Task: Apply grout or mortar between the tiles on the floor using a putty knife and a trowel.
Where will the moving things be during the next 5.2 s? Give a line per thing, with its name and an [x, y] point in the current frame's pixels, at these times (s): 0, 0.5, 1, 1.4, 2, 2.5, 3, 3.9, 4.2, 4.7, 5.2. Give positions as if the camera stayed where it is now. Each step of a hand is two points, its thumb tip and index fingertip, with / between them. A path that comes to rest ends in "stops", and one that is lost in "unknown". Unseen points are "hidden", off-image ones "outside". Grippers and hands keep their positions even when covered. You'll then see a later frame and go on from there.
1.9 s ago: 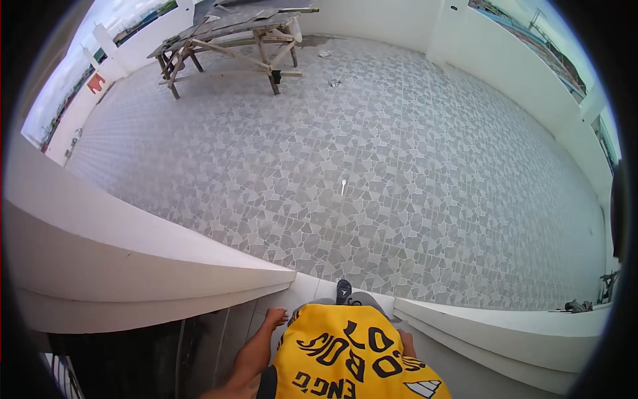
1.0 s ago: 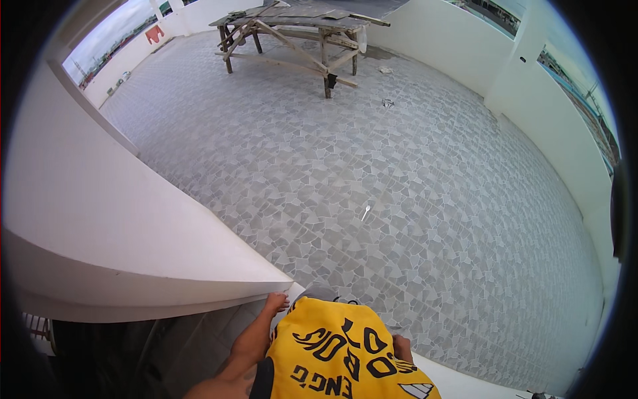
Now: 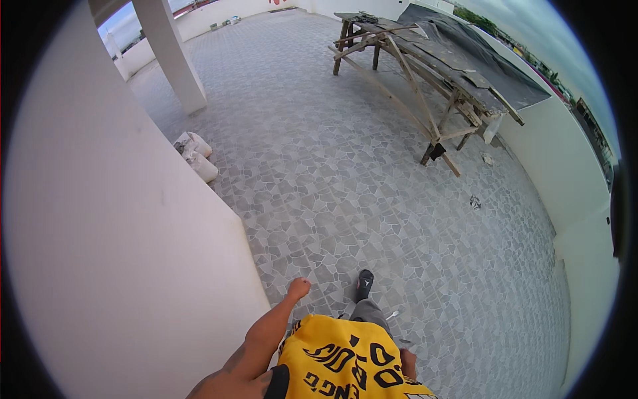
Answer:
white square tile used as a mortar board: hidden [184, 141] [184, 141] [184, 141] [184, 141] [184, 141] [184, 141] [184, 163] [187, 167] [182, 155] [172, 121]
gray metal putty scraper: [406, 345] [418, 249] [377, 196] [341, 152] [298, 105] [248, 104] [215, 110] [194, 151] [193, 154] [192, 147] [195, 110]
steel putty scraper with stained black grip: hidden hidden hidden [174, 144] [174, 144] [174, 144] [174, 144] [174, 144] [174, 149] [169, 140] [164, 105]
lump of gray mortar: hidden hidden [178, 150] [178, 150] [178, 150] [178, 150] [178, 150] [190, 167] [195, 173] [190, 161] [178, 127]
left hand: [309, 282]/[310, 284] [304, 315]/[303, 316] [298, 273]/[297, 273] [265, 171]/[267, 174] [271, 202]/[272, 203] [238, 170]/[241, 172] [213, 156]/[216, 158] [216, 177]/[225, 175] [221, 186]/[229, 184] [221, 178]/[226, 179] [199, 160]/[208, 159]
right hand: [393, 357]/[400, 354] [407, 255]/[408, 254] [378, 195]/[379, 200] [371, 190]/[373, 187] [298, 105]/[300, 109] [250, 101]/[252, 105] [214, 106]/[217, 111] [191, 148]/[197, 153] [192, 150]/[198, 154] [191, 142]/[197, 145] [195, 106]/[200, 109]

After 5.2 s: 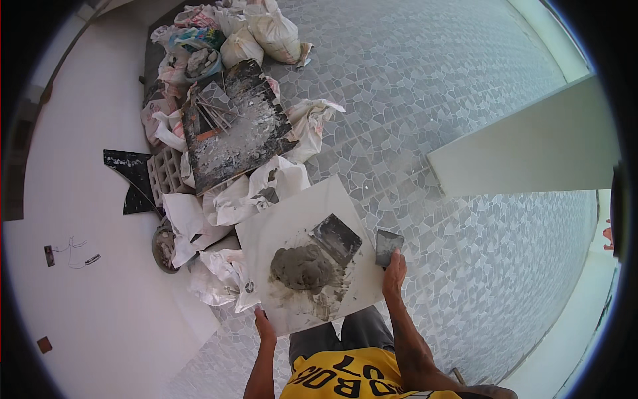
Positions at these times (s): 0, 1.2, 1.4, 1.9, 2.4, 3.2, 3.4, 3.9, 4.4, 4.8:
white square tile used as a mortar board: [310, 255] [385, 48] [390, 30] outside outside outside outside [498, 4] outside outside
gray metal putty scraper: [389, 248] [460, 75] [459, 57] [451, 10] [473, 8] outside [487, 7] [518, 21] [509, 7] [507, 6]
steel putty scraper with stained black grip: [336, 239] [448, 11] [447, 0] outside outside outside outside [516, 1] outside outside
lump of gray mortar: [302, 267] [373, 52] [379, 30] outside outside outside outside [495, 1] outside outside
left hand: [256, 306]/[272, 306] [296, 80]/[307, 89] [315, 46]/[321, 56] [340, 2]/[339, 11] outside outside outside outside outside outside
right hand: [397, 251]/[390, 261] [472, 77]/[460, 86] [469, 59]/[459, 67] [462, 12]/[455, 20] [480, 11]/[474, 15] [481, 2]/[477, 6] [492, 9]/[489, 13] [522, 22]/[518, 24] [513, 8]/[510, 10] [510, 7]/[507, 9]

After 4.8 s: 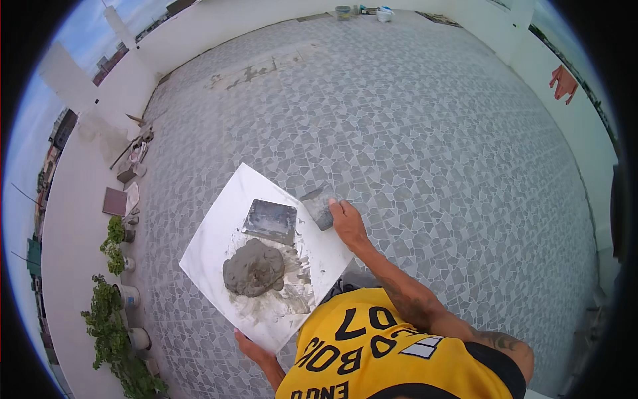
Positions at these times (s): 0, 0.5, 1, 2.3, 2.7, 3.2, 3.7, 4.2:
white square tile used as a mortar board: [263, 257] [269, 158] [260, 126] [271, 109] stops
gray metal putty scraper: [321, 206] [315, 121] [285, 102] [284, 101] [279, 101] [276, 106] stops
steel putty scraper with stained black grip: [270, 221] [279, 129] [265, 108] [274, 102] [271, 103] [270, 106] stops
lump of gray mortar: [253, 268] [261, 182] [253, 148] [271, 120] stops
left hand: [235, 330]/[243, 316] [238, 199]/[246, 195] [244, 150]/[247, 151] [263, 118]/[265, 118] [264, 117]/[266, 117] [266, 118]/[268, 119] stops
right hand: [331, 200]/[336, 215] [322, 114]/[323, 126] [290, 98]/[293, 105] [285, 100]/[285, 102] [280, 100]/[280, 102] [277, 104]/[277, 106] stops

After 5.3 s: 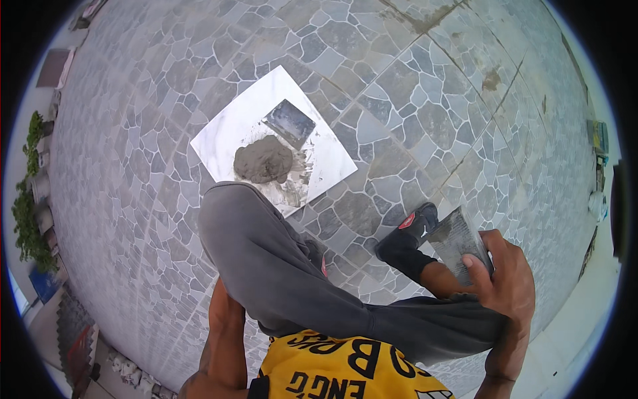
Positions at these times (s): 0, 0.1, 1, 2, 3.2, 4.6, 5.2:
gray metal putty scraper: [460, 244] [460, 246] [430, 232] [410, 248] [433, 232] [427, 245] [419, 249]
steel putty scraper with stained black grip: [289, 124] [289, 124] [307, 142] [272, 154] [297, 142] [294, 158] [287, 161]
left hand: [233, 257]/[246, 256] [235, 256]/[247, 255] [283, 134]/[300, 119] [267, 137]/[286, 122] [273, 130]/[295, 115] [287, 141]/[312, 133] [288, 132]/[292, 131]
right hand: [470, 258]/[484, 242] [469, 258]/[484, 244] [435, 247]/[448, 235] [417, 263]/[432, 252] [440, 246]/[455, 235] [434, 258]/[450, 250] [428, 263]/[444, 255]

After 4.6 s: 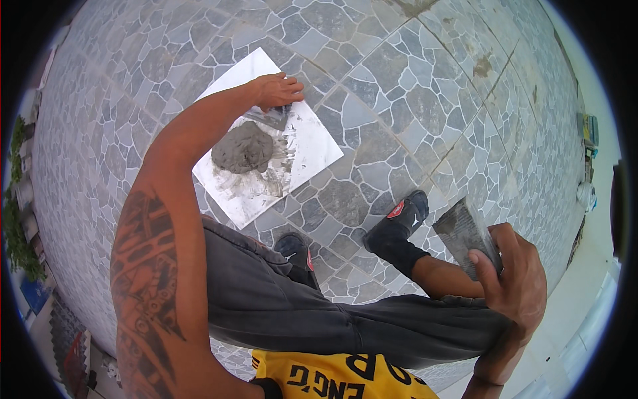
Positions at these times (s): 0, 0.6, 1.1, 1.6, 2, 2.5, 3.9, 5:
gray metal putty scraper: [466, 236] [460, 243] [365, 248] [250, 245] [256, 248] [277, 233] [237, 246] [241, 241]
steel putty scraper with stained black grip: [272, 114] [273, 100] [156, 141] [150, 207] [161, 200] [158, 180] [159, 181] [143, 172]
left hand: [266, 108]/[296, 98] [266, 92]/[272, 90] [141, 158]/[147, 146] [149, 221]/[139, 213] [160, 207]/[156, 205] [154, 183]/[151, 177] [154, 185]/[153, 176] [153, 189]/[147, 176]
right hand: [476, 254]/[497, 243] [473, 263]/[495, 251] [381, 272]/[402, 245] [260, 265]/[256, 236] [259, 269]/[267, 240] [283, 249]/[296, 216] [239, 261]/[246, 244] [245, 257]/[250, 232]

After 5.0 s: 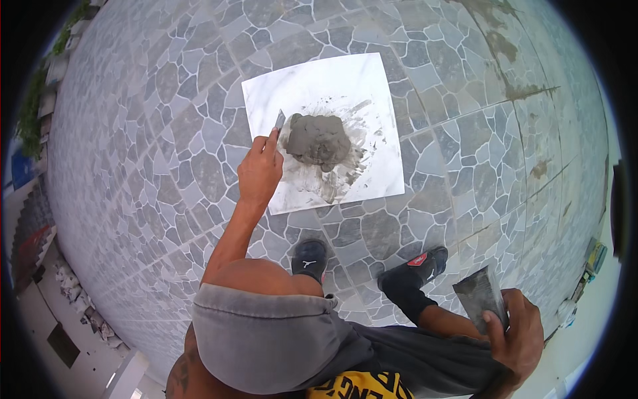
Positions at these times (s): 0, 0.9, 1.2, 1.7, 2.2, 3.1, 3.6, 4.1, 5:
gray metal putty scraper: [480, 299] [468, 301] [473, 295] [479, 288] [484, 281] [460, 278] [462, 282] [471, 285] [470, 299]
steel putty scraper with stained black grip: [279, 124] [288, 147] [292, 145] [317, 142] [272, 147] [297, 137] [261, 117] [285, 120] [293, 142]
left hand: [280, 153]/[281, 132] [284, 172]/[285, 153] [282, 171]/[284, 152] [313, 165]/[315, 147] [264, 152]/[264, 145] [293, 159]/[295, 143] [248, 118]/[251, 109] [276, 117]/[279, 109] [286, 143]/[286, 131]
right hand: [491, 315]/[506, 299] [478, 320]/[494, 302] [482, 313]/[497, 295] unknown

